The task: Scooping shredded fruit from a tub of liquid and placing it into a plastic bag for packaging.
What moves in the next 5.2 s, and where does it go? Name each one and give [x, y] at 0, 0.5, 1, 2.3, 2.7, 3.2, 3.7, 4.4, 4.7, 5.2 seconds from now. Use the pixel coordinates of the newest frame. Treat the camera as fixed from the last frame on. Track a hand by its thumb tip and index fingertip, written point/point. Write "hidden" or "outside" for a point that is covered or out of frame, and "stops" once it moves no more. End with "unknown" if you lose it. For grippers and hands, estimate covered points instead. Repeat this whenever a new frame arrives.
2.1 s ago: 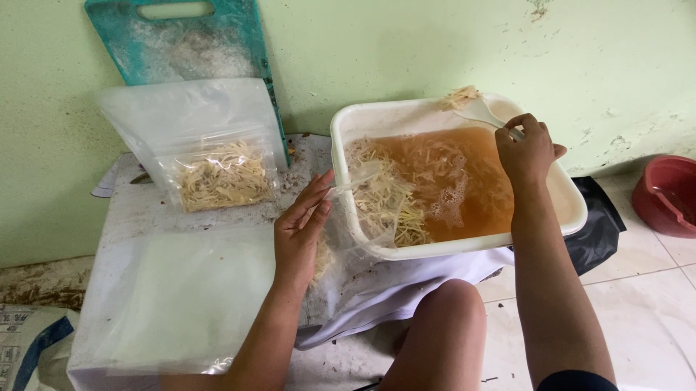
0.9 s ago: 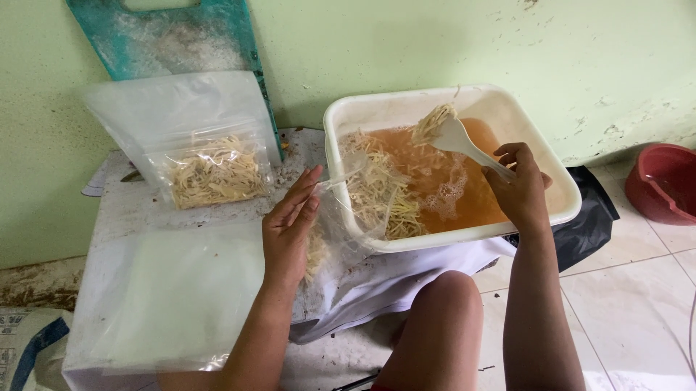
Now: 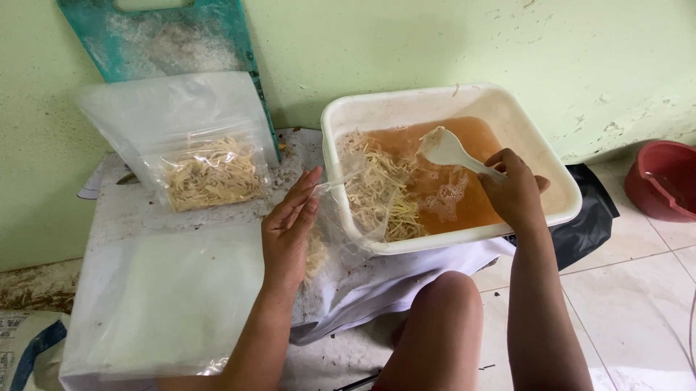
white plastic rice spoon: [457, 155] [457, 162] [438, 145] [466, 134] [449, 160] [437, 176] [441, 175] [438, 179] [439, 175] [431, 185]
clear zip bag, partly filled with shredded fruit: [343, 220] [342, 221] [341, 221] [340, 225] [342, 224] [342, 225] [334, 226] [331, 228] stops
left hand: [316, 202]/[320, 185] [318, 201]/[321, 183] [319, 204]/[322, 185] [319, 211]/[320, 197] [318, 203]/[320, 183] [318, 205]/[322, 187] [304, 203]/[305, 186] [303, 204]/[305, 188] [301, 204]/[301, 188] [298, 204]/[300, 189]
right hand: [481, 179]/[486, 165] [475, 168]/[480, 160] [460, 155]/[464, 147] [497, 173]/[508, 154] [478, 190]/[483, 171] [463, 201]/[469, 185] [472, 204]/[477, 185] [467, 205]/[473, 188] [473, 203]/[476, 187] [462, 208]/[468, 192]

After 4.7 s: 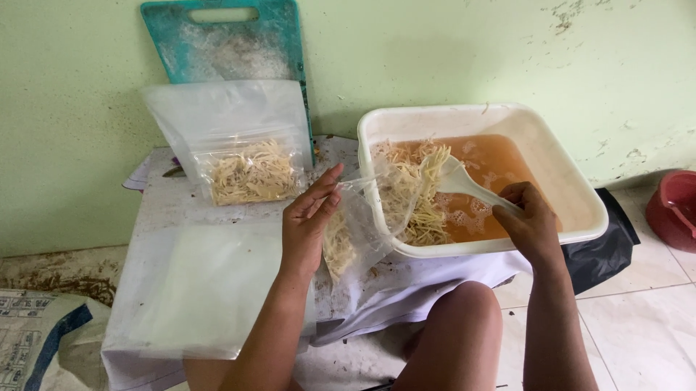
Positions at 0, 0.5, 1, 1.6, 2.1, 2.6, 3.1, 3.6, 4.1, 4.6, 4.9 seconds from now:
white plastic rice spoon: [465, 184] [457, 192] [498, 150] [463, 184] [403, 184] [360, 223] [342, 215] [503, 163] [577, 215] [547, 220] [531, 199]
clear zip bag, partly filled with shredded fruit: [361, 222] [360, 221] [362, 221] [357, 228] [348, 230] [340, 235] [339, 234] [355, 225] [371, 219] stops
left hand: [338, 197]/[340, 183] [336, 197]/[339, 183] [339, 204]/[337, 189] [340, 206]/[340, 192] [333, 208]/[335, 197] [327, 202]/[330, 187] [326, 201]/[329, 186] [334, 206]/[335, 191] [353, 206]/[353, 190] [348, 206]/[348, 192] [346, 206]/[347, 190]
right hand: [498, 212]/[501, 197] [486, 217]/[493, 202] [540, 179]/[542, 164] [516, 171]/[511, 166] [441, 158]/[436, 162] [388, 216]/[387, 216] [371, 215]/[369, 212] [598, 151]/[583, 147] [592, 198]/[595, 202] [579, 206]/[576, 215] [553, 197]/[550, 206]

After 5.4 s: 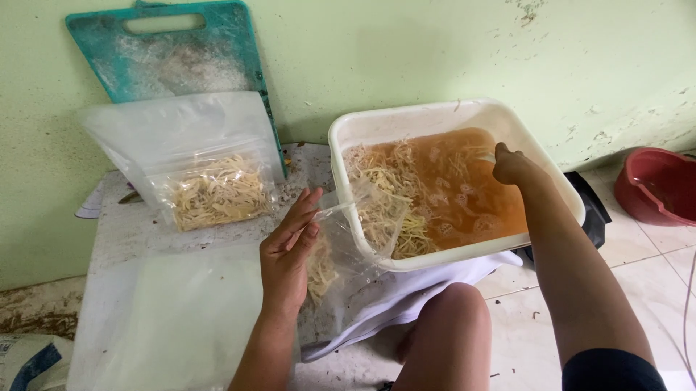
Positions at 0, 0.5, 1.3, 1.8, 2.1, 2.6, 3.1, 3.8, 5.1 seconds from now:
white plastic rice spoon: [486, 157] [482, 143] [486, 128] [442, 182] [449, 177] [454, 179] [457, 172] [459, 169] [449, 179]
clear zip bag, partly filled with shredded fruit: [347, 244] [346, 244] [345, 250] [347, 252] [348, 250] [338, 245] stops
left hand: [318, 224]/[321, 208] [317, 225]/[320, 211] [316, 229]/[320, 211] [319, 231]/[323, 214] [318, 232]/[320, 217] [306, 232]/[306, 214] [295, 230]/[293, 214] [293, 229]/[293, 212] [295, 226]/[298, 210]
right hand: [504, 167]/[503, 157] [507, 152]/[508, 152] [510, 157]/[513, 153] [475, 206]/[481, 185] [477, 203]/[482, 183] [480, 203]/[483, 184] [484, 200]/[486, 180] [487, 198]/[488, 178] [477, 203]/[480, 185]

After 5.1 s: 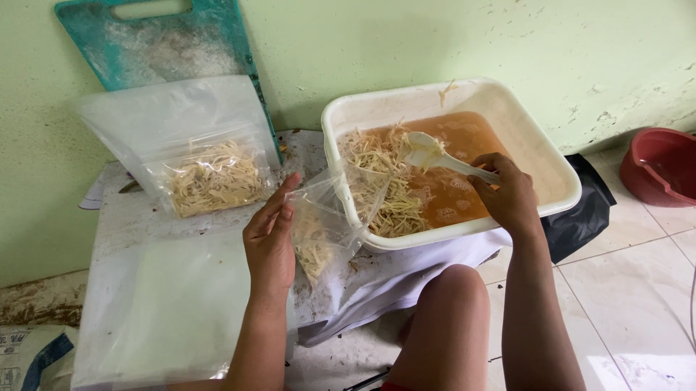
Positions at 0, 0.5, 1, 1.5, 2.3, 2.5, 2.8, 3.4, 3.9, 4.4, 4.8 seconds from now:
white plastic rice spoon: [444, 160] [468, 141] [450, 185] [344, 212] [329, 224] [325, 230] [362, 200] [498, 129] [456, 167] [504, 152] [531, 198]
clear zip bag, partly filled with shredded fruit: [328, 222] [335, 228] [333, 231] [320, 239] [312, 245] [311, 247] [310, 245] [323, 239] [328, 237] stops
left hand: [290, 206]/[292, 190] [312, 215]/[310, 200] [315, 221]/[313, 205] [307, 216]/[304, 193] [290, 217]/[288, 198] [292, 217]/[290, 198] [291, 223]/[288, 204] [295, 222]/[292, 210] [299, 216]/[300, 200] [300, 223]/[297, 212] [303, 222]/[299, 211]
right hand: [472, 183]/[474, 165] [507, 156]/[510, 141] [494, 180]/[494, 169] [376, 203]/[371, 188] [355, 212]/[351, 207] [345, 222]/[342, 216] [401, 189]/[397, 175] [536, 132]/[549, 123] [476, 168]/[483, 169] [550, 143]/[548, 145] [543, 186]/[543, 193]

